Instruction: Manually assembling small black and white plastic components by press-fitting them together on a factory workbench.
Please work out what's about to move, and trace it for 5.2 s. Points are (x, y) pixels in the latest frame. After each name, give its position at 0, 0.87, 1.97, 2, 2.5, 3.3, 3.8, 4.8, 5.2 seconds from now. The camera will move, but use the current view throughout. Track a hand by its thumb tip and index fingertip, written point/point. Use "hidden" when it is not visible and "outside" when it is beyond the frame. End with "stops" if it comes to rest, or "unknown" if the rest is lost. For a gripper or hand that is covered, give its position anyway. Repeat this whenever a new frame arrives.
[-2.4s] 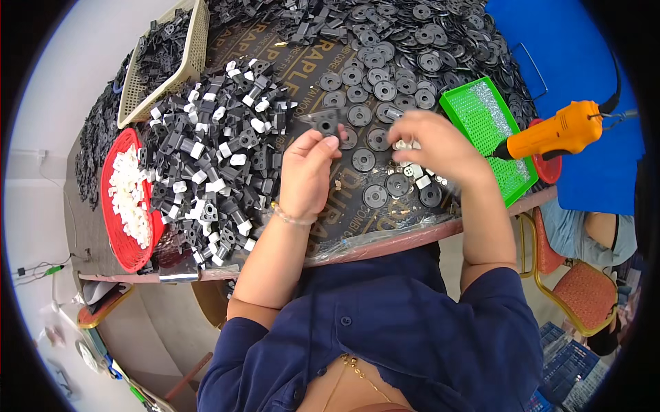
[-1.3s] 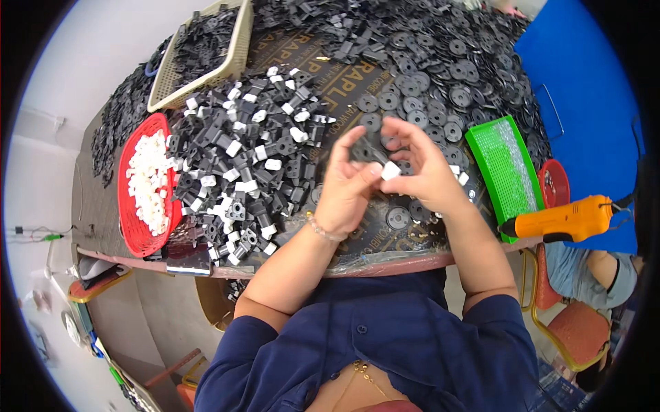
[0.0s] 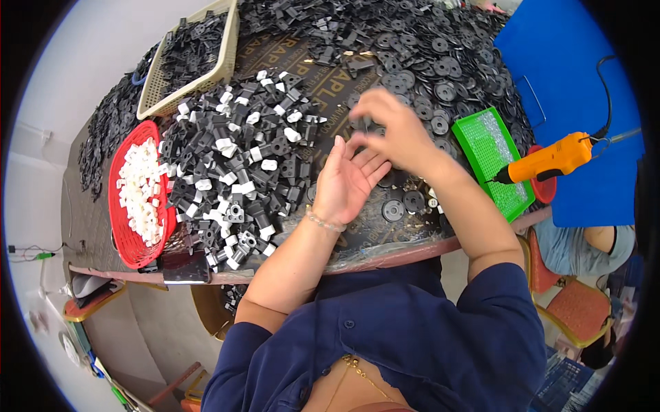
black plastic housing half: (363, 126) (366, 152) (381, 152) (383, 153) (374, 148) (349, 148) (377, 153) hidden hidden
black plastic housing half: hidden (405, 121) (383, 150) (385, 151) (375, 146) (349, 147) (378, 151) hidden hidden
white plastic cap: hidden hidden hidden hidden hidden (378, 153) (393, 173) hidden hidden
black plastic housing half: hidden hidden hidden hidden hidden hidden hidden (356, 55) (350, 141)
left hand: (343, 137)/(366, 129) (363, 152)/(361, 139) (378, 165)/(382, 148) (380, 167)/(384, 150) (374, 164)/(377, 154) (362, 153)/(349, 140) (382, 166)/(371, 136) (338, 143)/(351, 139) (349, 146)/(354, 140)
right hand: (360, 138)/(354, 112) (411, 133)/(407, 120) (386, 169)/(385, 136) (388, 165)/(386, 136) (401, 144)/(401, 137) (380, 155)/(374, 143) (385, 191)/(371, 127) (367, 65)/(362, 59) (378, 129)/(369, 112)

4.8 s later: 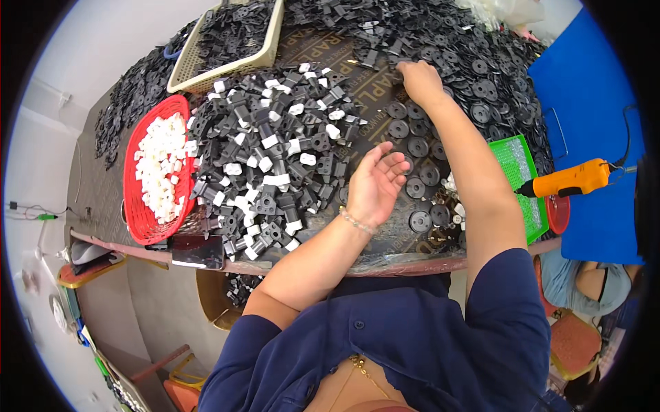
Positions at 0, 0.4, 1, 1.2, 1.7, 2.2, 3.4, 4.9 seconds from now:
black plastic housing half: (400, 64) (389, 148) (394, 157) (394, 156) (416, 193) hidden hidden (392, 136)
handful of black plastic housing halves: hidden hidden hidden hidden hidden (225, 36) outside hidden
left hand: (377, 148)/(389, 146) (388, 153)/(393, 147) (385, 153)/(390, 146) (383, 151)/(387, 145) (415, 211)/(418, 174) (267, 258)/(246, 247) (268, 253)/(258, 239) (384, 132)/(392, 128)
right hand: (409, 76)/(405, 69) (418, 141)/(411, 123) (480, 166)/(482, 153) (480, 140)/(483, 124) (361, 74)/(358, 53) (223, 72)/(210, 41) outside (431, 143)/(418, 119)

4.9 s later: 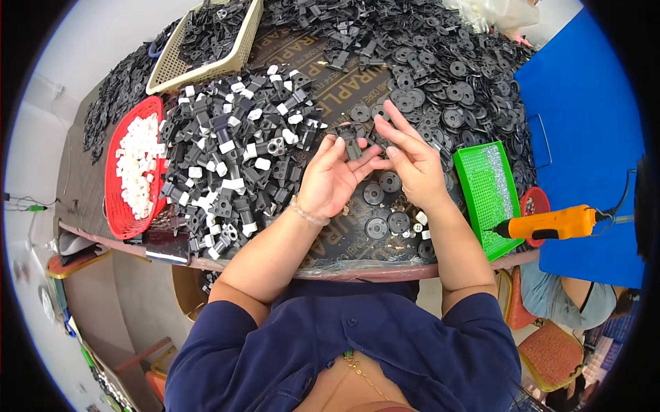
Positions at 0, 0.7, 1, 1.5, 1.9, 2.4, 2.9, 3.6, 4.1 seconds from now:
black plastic housing half: (350, 142) (358, 147) (365, 155) (366, 155) (381, 157) (355, 132) (340, 139) (366, 148) hidden
black plastic housing half: (384, 139) (374, 149) (368, 155) (368, 155) (383, 156) (356, 132) (340, 138) (367, 148) hidden
white plastic cap: hidden hidden hidden hidden hidden (413, 190) (372, 156) (367, 170) hidden
left hand: (340, 138)/(350, 134) (351, 145)/(358, 135) (356, 151)/(363, 140) (357, 150)/(370, 141) (376, 172)/(376, 159) (348, 143)/(356, 143) (351, 146)/(335, 130) (342, 135)/(368, 132) (342, 139)/(361, 140)
right hand: (390, 150)/(375, 125) (372, 177)/(377, 138) (371, 177)/(373, 140) (369, 176)/(374, 140) (391, 160)/(389, 149) (416, 199)/(420, 186) (371, 161)/(369, 146) (355, 185)/(354, 124) (231, 144)/(223, 87)

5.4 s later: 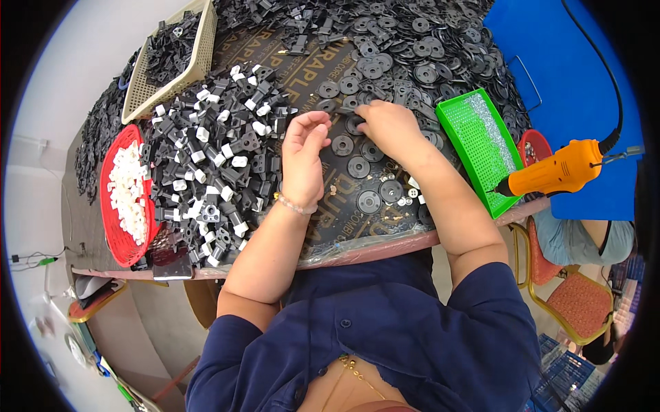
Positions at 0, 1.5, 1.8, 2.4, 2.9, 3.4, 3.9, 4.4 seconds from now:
black plastic housing half: (357, 122) (341, 128) (337, 124) (343, 132) (356, 135) (326, 118) (317, 124) (313, 127)
black plastic housing half: hidden (359, 126) (360, 120) (347, 131) (358, 134) (327, 117) (317, 123) (313, 126)
white plastic cap: hidden hidden hidden hidden hidden hidden (357, 116) (344, 128)
left hand: (323, 126)/(323, 115) (338, 132)/(344, 109) (331, 130)/(329, 111) (331, 131)/(337, 119) (353, 146)/(352, 133) (333, 133)/(326, 121) (328, 129)/(311, 111) (329, 133)/(303, 108)
right hand: (360, 129)/(357, 108) (359, 124)/(352, 112) (367, 128)/(362, 101) (353, 137)/(348, 110) (363, 127)/(361, 121) (397, 144)/(406, 136) (359, 121)/(351, 103) (348, 131)/(344, 119)

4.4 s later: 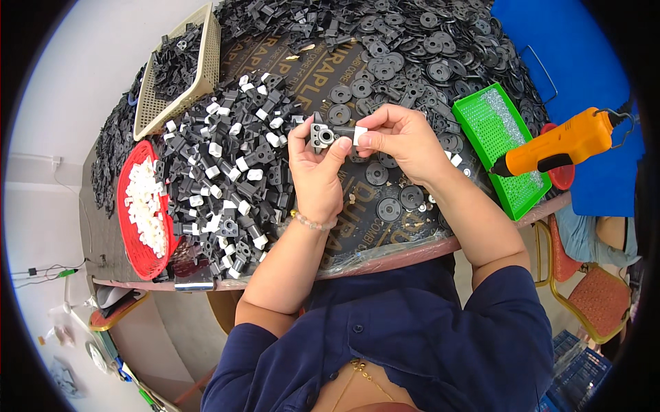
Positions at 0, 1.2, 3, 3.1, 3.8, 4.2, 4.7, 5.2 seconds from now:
black plastic housing half: hidden (385, 71) (350, 139) (350, 139) (360, 143) (368, 138) (330, 117) (332, 127)
black plastic housing half: hidden hidden (367, 131) (367, 131) (364, 142) (370, 137) (330, 116) (332, 126)
white plastic cap: hidden hidden hidden hidden hidden hidden (419, 146) (378, 134)
left hand: (345, 141)/(316, 117) (331, 136)/(343, 129) (345, 136)/(346, 113) (345, 137)/(346, 114) (350, 141)/(360, 129) (365, 150)/(364, 134) (331, 135)/(329, 125) (344, 138)/(324, 112)
right hand: (364, 139)/(360, 126) (388, 87)/(391, 77) (369, 140)/(367, 111) (368, 140)/(365, 111) (375, 136)/(369, 117) (379, 132)/(377, 121) (424, 154)/(420, 145) (370, 144)/(367, 134)

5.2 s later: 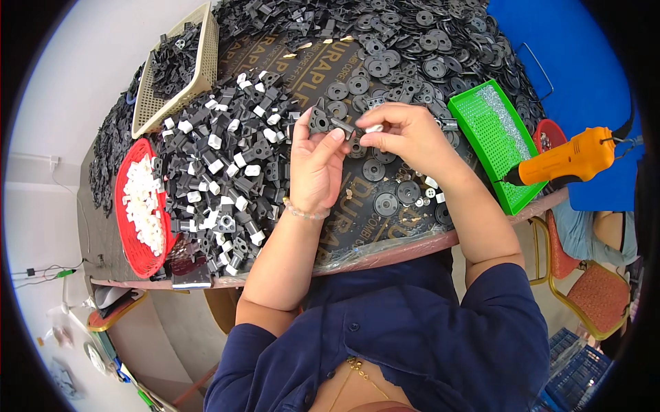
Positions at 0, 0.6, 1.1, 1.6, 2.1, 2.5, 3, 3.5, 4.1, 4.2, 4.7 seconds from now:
black plastic housing half: (328, 123) (326, 129) (307, 111) hidden hidden hidden hidden hidden hidden hidden hidden
black plastic housing half: (328, 122) (326, 128) (308, 110) hidden hidden hidden hidden hidden hidden hidden hidden
white plastic cap: (373, 129) (359, 132) (322, 140) hidden hidden hidden hidden hidden hidden hidden hidden
black plastic housing half: hidden hidden hidden hidden hidden (342, 112) (333, 128) (338, 121) (342, 127) (343, 128) (353, 128)
black plastic housing half: hidden hidden hidden hidden hidden hidden (379, 108) (349, 122) (355, 124) stops
left hand: (340, 133)/(320, 108) (341, 134)/(312, 104) (296, 125)/(326, 100) (296, 123)/(323, 111) (309, 128)/(322, 119) (342, 126)/(324, 103) (321, 121)/(332, 112) (332, 128)/(341, 114) (338, 131)/(342, 113) (338, 130)/(342, 113) (356, 136)/(361, 118)
right hand: (366, 139)/(363, 129) (359, 135)/(355, 125) (310, 160)/(299, 88) (189, 150)/(183, 106) (304, 54)/(301, 51) (352, 117)/(346, 108) (381, 123)/(365, 91) (365, 146)/(348, 100) (363, 150)/(357, 103) (363, 152)/(356, 105) (361, 152)/(354, 108)

